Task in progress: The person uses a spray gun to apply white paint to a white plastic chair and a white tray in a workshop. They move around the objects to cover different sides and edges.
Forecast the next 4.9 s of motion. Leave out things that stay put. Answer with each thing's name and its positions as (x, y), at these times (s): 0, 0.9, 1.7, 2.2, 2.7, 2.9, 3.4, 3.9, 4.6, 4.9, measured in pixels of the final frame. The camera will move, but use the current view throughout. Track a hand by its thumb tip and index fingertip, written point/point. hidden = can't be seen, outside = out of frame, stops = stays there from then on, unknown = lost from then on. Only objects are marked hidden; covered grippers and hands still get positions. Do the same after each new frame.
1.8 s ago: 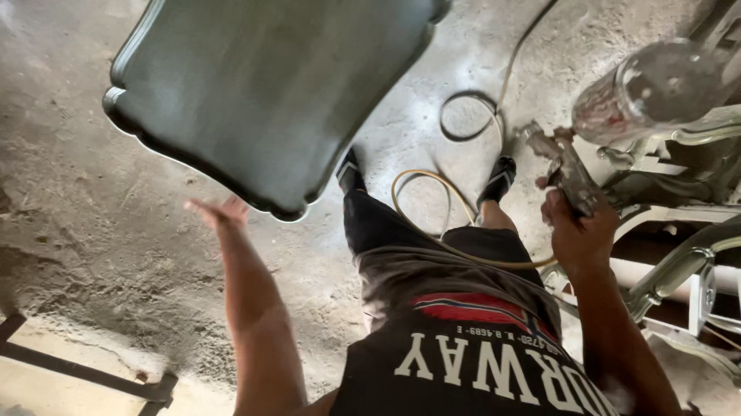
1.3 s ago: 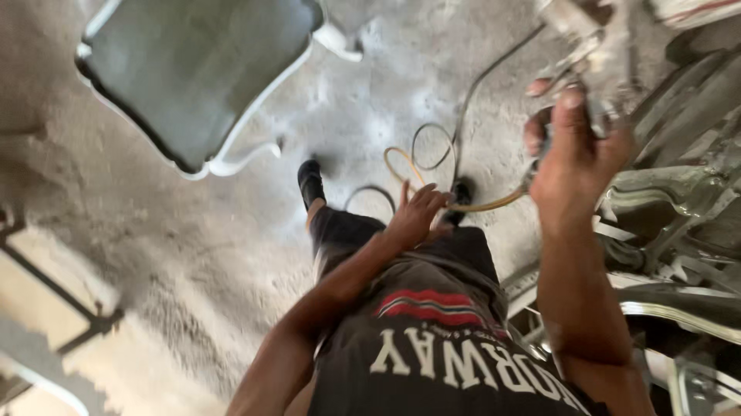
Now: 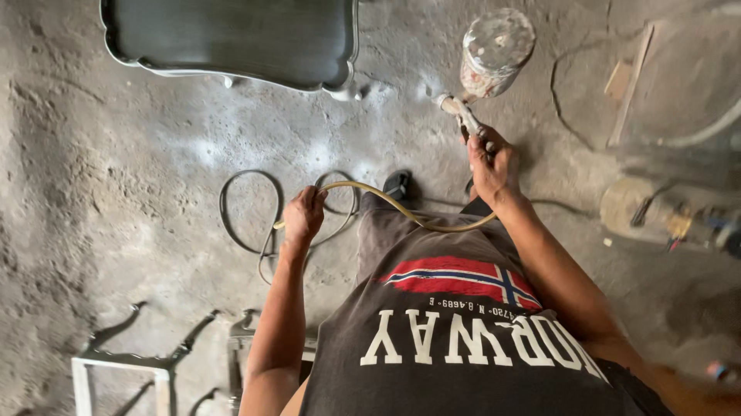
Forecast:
metal spray gun with paint cup: (472, 102) outside outside outside outside outside outside outside (384, 20) outside
yellow air hose: (342, 184) (467, 109) (731, 25) outside outside outside (462, 43) (468, 39) (446, 49) (455, 46)
left hand: (324, 189)/(320, 193) (455, 145)/(454, 161) (738, 80)/outside outside outside outside outside/(444, 1) outside outside (437, 4)/(439, 5)
right hand: (473, 136)/(466, 139) outside outside outside outside outside outside outside (391, 13)/(385, 2) outside

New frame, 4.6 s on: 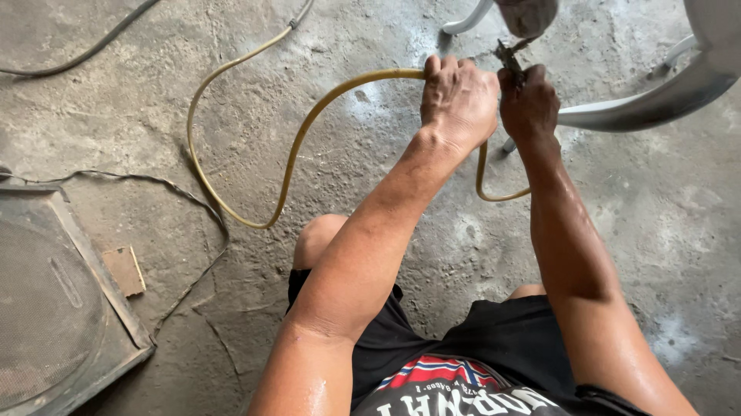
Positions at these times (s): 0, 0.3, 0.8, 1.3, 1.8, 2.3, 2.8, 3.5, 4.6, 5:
metal spray gun with paint cup: (515, 49) (580, 25) (562, 31) (491, 59) (537, 157) (691, 234) (637, 250) (608, 239) (602, 189) (631, 202)
yellow air hose: (394, 74) (388, 61) (380, 66) (368, 91) (406, 115) (463, 151) (455, 167) (531, 207) (479, 141) (492, 124)
left hand: (475, 93)/(474, 96) (467, 82)/(461, 88) (463, 96)/(457, 92) (441, 111)/(442, 115) (478, 169)/(481, 163) (537, 212)/(533, 204) (531, 225)/(530, 221) (606, 292)/(624, 290) (564, 241)/(550, 218) (523, 227)/(522, 211)
right hand: (508, 69)/(525, 79) (574, 39)/(579, 46) (559, 35)/(566, 35) (481, 78)/(499, 87) (515, 202)/(531, 190) (672, 277)/(675, 281) (606, 271)/(630, 270) (585, 284)/(597, 269) (592, 206)/(585, 214) (627, 228)/(589, 219)

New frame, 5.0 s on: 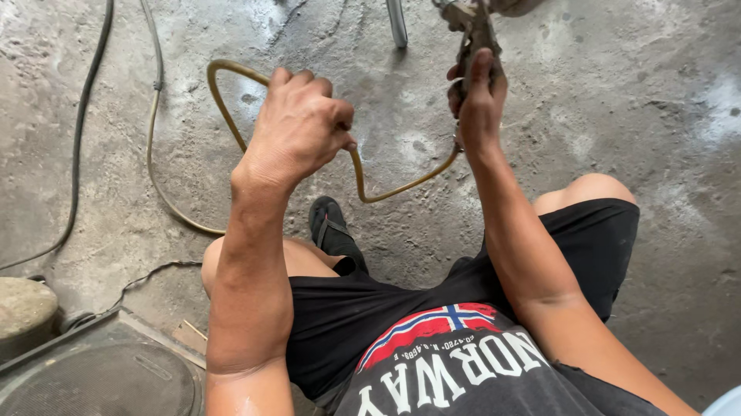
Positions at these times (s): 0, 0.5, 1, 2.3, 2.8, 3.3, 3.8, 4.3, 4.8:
metal spray gun with paint cup: (478, 25) (450, 47) (418, 64) (376, 48) (460, 21) (436, 41) (399, 39) (359, 59) (413, 60)
yellow air hose: (249, 73) (265, 78) (309, 85) (227, 102) (260, 89) (252, 74) (227, 101) (216, 159) (264, 100)
left hand: (354, 141)/(345, 126) (335, 119)/(343, 110) (358, 134)/(362, 136) (299, 150)/(309, 146) (341, 141)/(334, 116) (315, 122)/(327, 117) (332, 143)/(329, 128) (311, 164)/(307, 164) (342, 128)/(335, 128)
right hand: (486, 58)/(462, 72) (459, 53)/(440, 80) (420, 108)/(434, 98) (377, 99)/(415, 78) (471, 65)/(495, 60) (444, 83)/(475, 63) (397, 83)/(440, 61) (356, 104)/(395, 83) (411, 105)/(431, 112)

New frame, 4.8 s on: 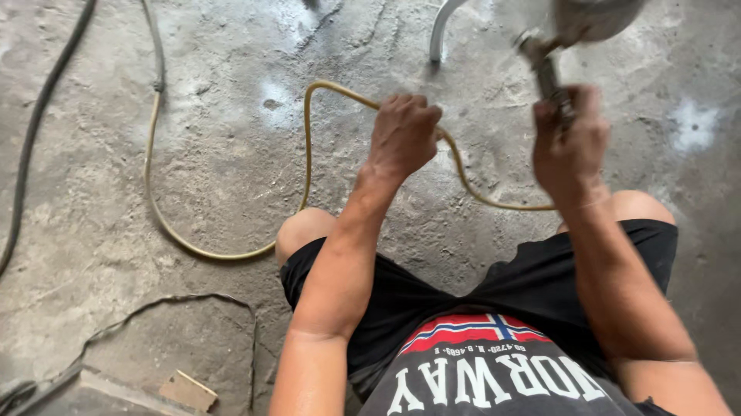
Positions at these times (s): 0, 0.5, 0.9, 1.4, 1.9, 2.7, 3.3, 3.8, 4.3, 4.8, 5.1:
metal spray gun with paint cup: (552, 55) (621, 46) (539, 49) (601, 60) (566, 39) (598, 49) (432, 55) (436, 83) (496, 77) (540, 47) outside
yellow air hose: (357, 97) (355, 90) (334, 78) (313, 80) (324, 77) (345, 77) (352, 97) (348, 93) (359, 93) (382, 102) (507, 78)
left hand: (440, 127)/(432, 128) (443, 126)/(432, 121) (417, 110)/(411, 110) (395, 111)/(388, 113) (411, 118)/(403, 111) (430, 119)/(421, 114) (413, 145)/(411, 143) (411, 141)/(411, 137) (431, 139)/(427, 134) (451, 142)/(444, 135) (500, 149)/(488, 141)
right hand: (547, 99)/(559, 108) (587, 52)/(591, 68) (525, 85)/(532, 72) (574, 74)/(578, 66) (547, 23)/(554, 19) (572, 50)/(590, 34) (419, 85)/(450, 79) (428, 109)/(444, 116) (510, 85)/(479, 99) (545, 65)/(512, 88) outside

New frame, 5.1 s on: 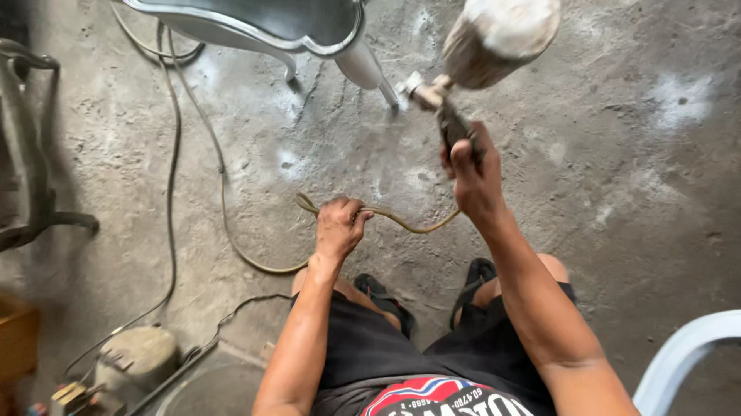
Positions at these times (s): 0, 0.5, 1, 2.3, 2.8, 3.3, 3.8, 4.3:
metal spray gun with paint cup: (454, 83) outside outside outside outside outside outside (463, 10)
yellow air hose: (313, 208) (317, 226) (331, 110) outside outside (483, 19) (473, 58) (454, 126)
left hand: (370, 213)/(362, 209) (388, 214)/(376, 215) (416, 136)/(411, 144) (451, 43)/(445, 49) (472, 23)/(466, 37) (465, 54)/(454, 64) (454, 81)/(449, 87) (466, 68)/(467, 72)
right hand: (460, 143)/(447, 135) outside/(489, 5) outside outside outside outside outside outside

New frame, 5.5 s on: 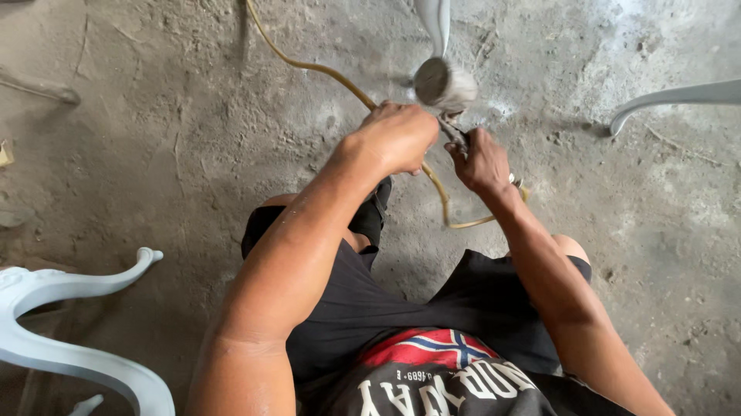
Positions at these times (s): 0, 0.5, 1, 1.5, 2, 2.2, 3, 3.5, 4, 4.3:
metal spray gun with paint cup: (449, 113) (534, 49) (517, 69) (644, 91) outside outside (660, 110) outside (668, 116) (585, 73)
yellow air hose: (357, 92) (354, 75) (364, 80) (366, 90) (481, 139) (487, 138) (496, 135) (507, 129) (494, 125) (494, 129)
left hand: (411, 163)/(412, 154) (407, 156)/(409, 148) (412, 155)/(413, 147) (431, 151)/(425, 139) (456, 136)/(447, 123) (463, 134)/(450, 122) (475, 124)/(458, 121) (483, 122)/(466, 115) (474, 114)/(462, 105) (471, 113)/(454, 112)
right hand: (447, 143)/(471, 137) (519, 121)/(526, 95) (505, 131)/(511, 101) (615, 163)/(612, 139) outside outside (657, 149)/(631, 144) outside (662, 152)/(639, 140) (576, 147)/(567, 127)

